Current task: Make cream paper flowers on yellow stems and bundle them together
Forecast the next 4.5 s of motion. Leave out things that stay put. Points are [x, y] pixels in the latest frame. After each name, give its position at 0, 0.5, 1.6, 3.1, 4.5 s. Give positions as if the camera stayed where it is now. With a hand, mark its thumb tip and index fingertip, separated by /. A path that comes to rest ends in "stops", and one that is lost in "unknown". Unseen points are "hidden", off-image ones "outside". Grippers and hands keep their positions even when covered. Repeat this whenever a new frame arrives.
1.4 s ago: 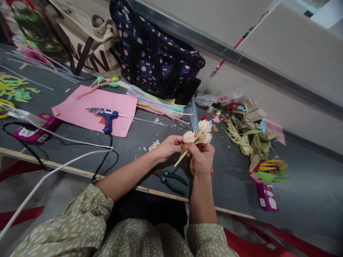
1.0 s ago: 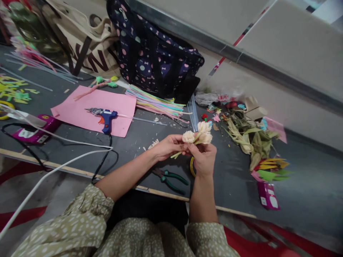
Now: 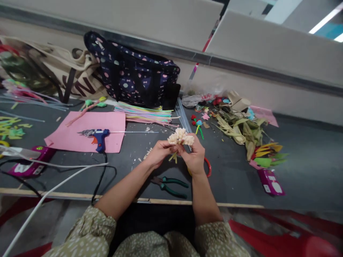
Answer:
bunch of cream paper flowers on yellow stems: [180, 141] [173, 135] [179, 135] [176, 132] [175, 130]
left hand: [178, 148]/[180, 146] [174, 142]/[173, 139] stops
right hand: [178, 146]/[180, 143] [175, 142]/[176, 140] [178, 141]/[177, 138] [177, 141]/[179, 140] [196, 133]/[196, 130]

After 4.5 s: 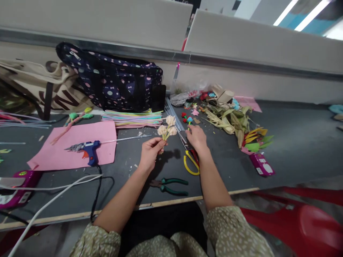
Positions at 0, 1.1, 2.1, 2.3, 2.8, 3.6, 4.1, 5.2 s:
small blue flower with yellow stem: [190, 122] [179, 123] [183, 124] stops
right hand: [188, 131]/[187, 127] [179, 134]/[178, 131] [168, 140]/[168, 140] [168, 140]/[168, 138] [174, 138]/[175, 137] [176, 140]/[172, 137] [176, 139]/[172, 137] [167, 142]/[167, 141]

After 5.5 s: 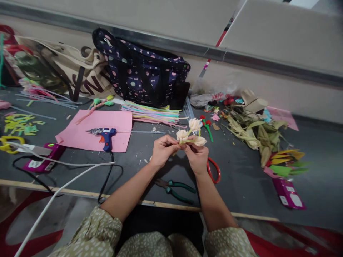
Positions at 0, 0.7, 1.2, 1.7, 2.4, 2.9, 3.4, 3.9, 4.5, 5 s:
bunch of cream paper flowers on yellow stems: [189, 136] [189, 134] [181, 137] [184, 138] [186, 136] [187, 135] [181, 134] [170, 124] [186, 133] [190, 135]
left hand: [182, 146]/[175, 146] [182, 147]/[178, 142] [178, 142]/[177, 141] [179, 141]/[177, 141] [181, 144]/[180, 140] [184, 147]/[182, 146] [178, 142]/[176, 142] [172, 137]/[170, 134] [183, 147]/[181, 144] [184, 149]/[182, 148]
right hand: [182, 146]/[182, 145] [184, 144]/[185, 144] [181, 147]/[181, 146] [181, 147]/[183, 147] [183, 144]/[182, 144] [184, 142]/[183, 145] [181, 143]/[181, 139] [188, 141]/[186, 141] [184, 141]/[184, 139] [186, 141]/[188, 140]

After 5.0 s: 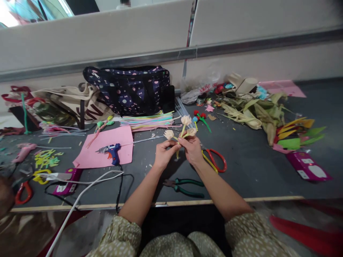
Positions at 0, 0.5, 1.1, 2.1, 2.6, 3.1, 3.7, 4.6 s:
bunch of cream paper flowers on yellow stems: [182, 133] [180, 132] [162, 127] [160, 129] [164, 129] [174, 133] [176, 134] [173, 137]
left hand: [180, 146]/[179, 146] [180, 146]/[178, 145] [168, 138]/[167, 138] [167, 138]/[166, 137] [169, 139]/[168, 138] [177, 144]/[176, 143] stops
right hand: [178, 139]/[181, 137] [178, 139]/[179, 137] [169, 147]/[172, 142] [169, 146]/[172, 148] [173, 142]/[173, 140] [177, 139]/[179, 138] [179, 139]/[181, 139] [176, 143]/[176, 142]

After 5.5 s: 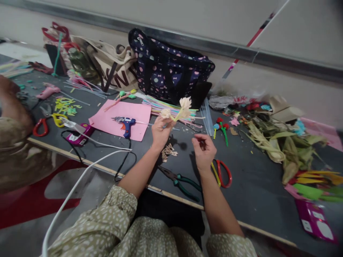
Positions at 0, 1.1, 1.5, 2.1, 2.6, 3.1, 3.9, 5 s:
bunch of cream paper flowers on yellow stems: [177, 116] [187, 122] [188, 124] [185, 117] [160, 96] [158, 100] [157, 104] [145, 110]
left hand: [176, 122]/[174, 122] [191, 135]/[189, 135] [189, 135]/[190, 135] [189, 127]/[185, 127] [167, 101]/[164, 103] [164, 105]/[162, 106] [163, 109]/[163, 112] [150, 113]/[150, 116]
right hand: [194, 140]/[196, 137] [188, 140]/[188, 140] [189, 142]/[189, 141] [190, 139]/[188, 136] [199, 136]/[196, 134] [185, 128]/[181, 129] [165, 125]/[162, 127] [192, 118]/[189, 118]

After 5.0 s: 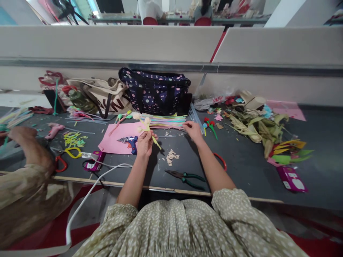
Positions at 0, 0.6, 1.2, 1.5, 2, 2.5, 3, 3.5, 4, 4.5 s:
bunch of cream paper flowers on yellow stems: [147, 130] [148, 131] [149, 132] [153, 131] [151, 131] [155, 129] [156, 129] [154, 130] [152, 133] [167, 138]
yellow pipe cleaner: hidden hidden [167, 110] [173, 113] [176, 116] [180, 112] [180, 122] [179, 123] [220, 116] [226, 159]
left hand: [152, 132]/[151, 133] [152, 136]/[152, 136] [153, 137]/[153, 137] [157, 136]/[158, 136] [156, 135]/[156, 135] [159, 134]/[159, 134] [160, 134]/[160, 135] [158, 136]/[158, 136] [158, 138]/[157, 137] [171, 145]/[171, 143]
right hand: [184, 125]/[182, 125] [183, 114]/[182, 114] [186, 107]/[185, 108] [192, 108]/[191, 110] [193, 113]/[194, 116] [200, 110]/[199, 113] [194, 126]/[193, 124] [193, 131]/[193, 131] [243, 119]/[243, 117] [223, 166]/[217, 162]

